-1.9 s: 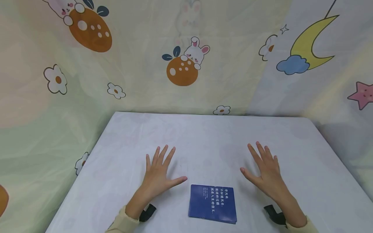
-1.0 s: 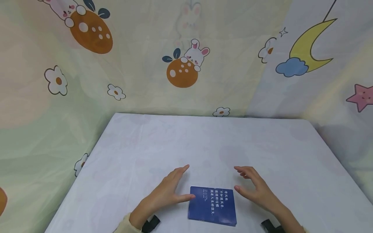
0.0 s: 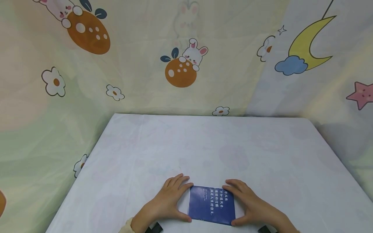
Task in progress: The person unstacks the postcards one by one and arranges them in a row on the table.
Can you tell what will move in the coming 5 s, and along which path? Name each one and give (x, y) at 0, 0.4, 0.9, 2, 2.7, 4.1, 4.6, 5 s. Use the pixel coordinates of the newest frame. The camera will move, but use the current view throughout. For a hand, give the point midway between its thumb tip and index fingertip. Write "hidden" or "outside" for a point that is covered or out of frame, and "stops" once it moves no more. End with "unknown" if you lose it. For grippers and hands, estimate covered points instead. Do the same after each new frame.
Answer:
blue postcard with four lines of small white text: (212, 205) (212, 204) (212, 203) (219, 184) (228, 170) (251, 157) (260, 157) (266, 159)
left hand: (194, 203) (194, 203) (195, 202) (200, 185) (210, 173) (235, 162) (246, 164) (253, 164)
right hand: (226, 207) (226, 208) (227, 206) (237, 176) (250, 166) (273, 157) (282, 159) (289, 161)

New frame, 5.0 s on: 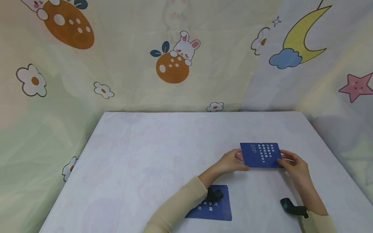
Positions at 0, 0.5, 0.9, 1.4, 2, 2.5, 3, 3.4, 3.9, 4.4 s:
blue postcard with four lines of small white text: (261, 155) (264, 157) (267, 157) (270, 158) stops
left hand: (248, 161) (252, 163) (255, 163) (257, 163) (250, 163) (243, 168) (230, 168) (222, 169) (207, 170) (197, 176)
right hand: (283, 156) (286, 157) (289, 158) (292, 158) (293, 155) (286, 152) (272, 154) (263, 156) (247, 162) (235, 174)

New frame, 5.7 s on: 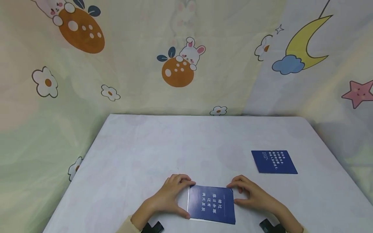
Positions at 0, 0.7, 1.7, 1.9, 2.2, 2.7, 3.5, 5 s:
blue postcard with medium white text: (211, 204) (212, 205) (217, 194) (217, 192) (219, 189) (221, 185) (227, 172) (232, 162)
left hand: (195, 201) (195, 202) (197, 192) (198, 188) (199, 186) (203, 187) (210, 174) (216, 165)
right hand: (232, 197) (234, 193) (236, 186) (237, 185) (239, 181) (239, 174) (246, 165) (253, 170)

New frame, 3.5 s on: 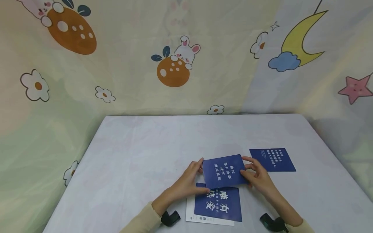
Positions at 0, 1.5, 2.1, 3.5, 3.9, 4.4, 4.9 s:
blue postcard with medium white text: (225, 172) (231, 162) (234, 161) stops
left hand: (208, 175) (214, 165) (217, 164) (217, 165) (218, 165) (215, 168) (206, 175)
right hand: (244, 165) (252, 169) (255, 168) (255, 169) (254, 169) (253, 170) (243, 178)

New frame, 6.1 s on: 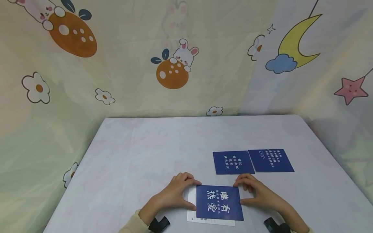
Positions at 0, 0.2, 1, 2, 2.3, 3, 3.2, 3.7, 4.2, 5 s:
blue postcard with four large white characters: (219, 203) (218, 201) (219, 203) (219, 190) (217, 186) (212, 174) (210, 172) (204, 169) (199, 168) (197, 162)
left hand: (201, 198) (200, 198) (202, 199) (199, 185) (196, 182) (191, 175) (190, 174) (187, 172) (183, 169) (181, 167)
right hand: (239, 196) (238, 196) (239, 195) (239, 181) (239, 178) (230, 170) (228, 169) (223, 168) (217, 170) (215, 167)

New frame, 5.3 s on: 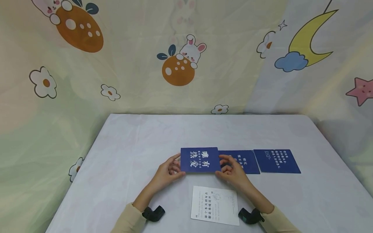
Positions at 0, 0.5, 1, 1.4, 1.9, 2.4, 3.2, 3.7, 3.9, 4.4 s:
left hand: (184, 165) (182, 166) (184, 167) (184, 166) (182, 164) (181, 165) (179, 174) (186, 184) (190, 193) (195, 204)
right hand: (219, 166) (219, 167) (220, 167) (220, 166) (221, 164) (222, 164) (230, 171) (230, 196) (230, 202) (233, 203)

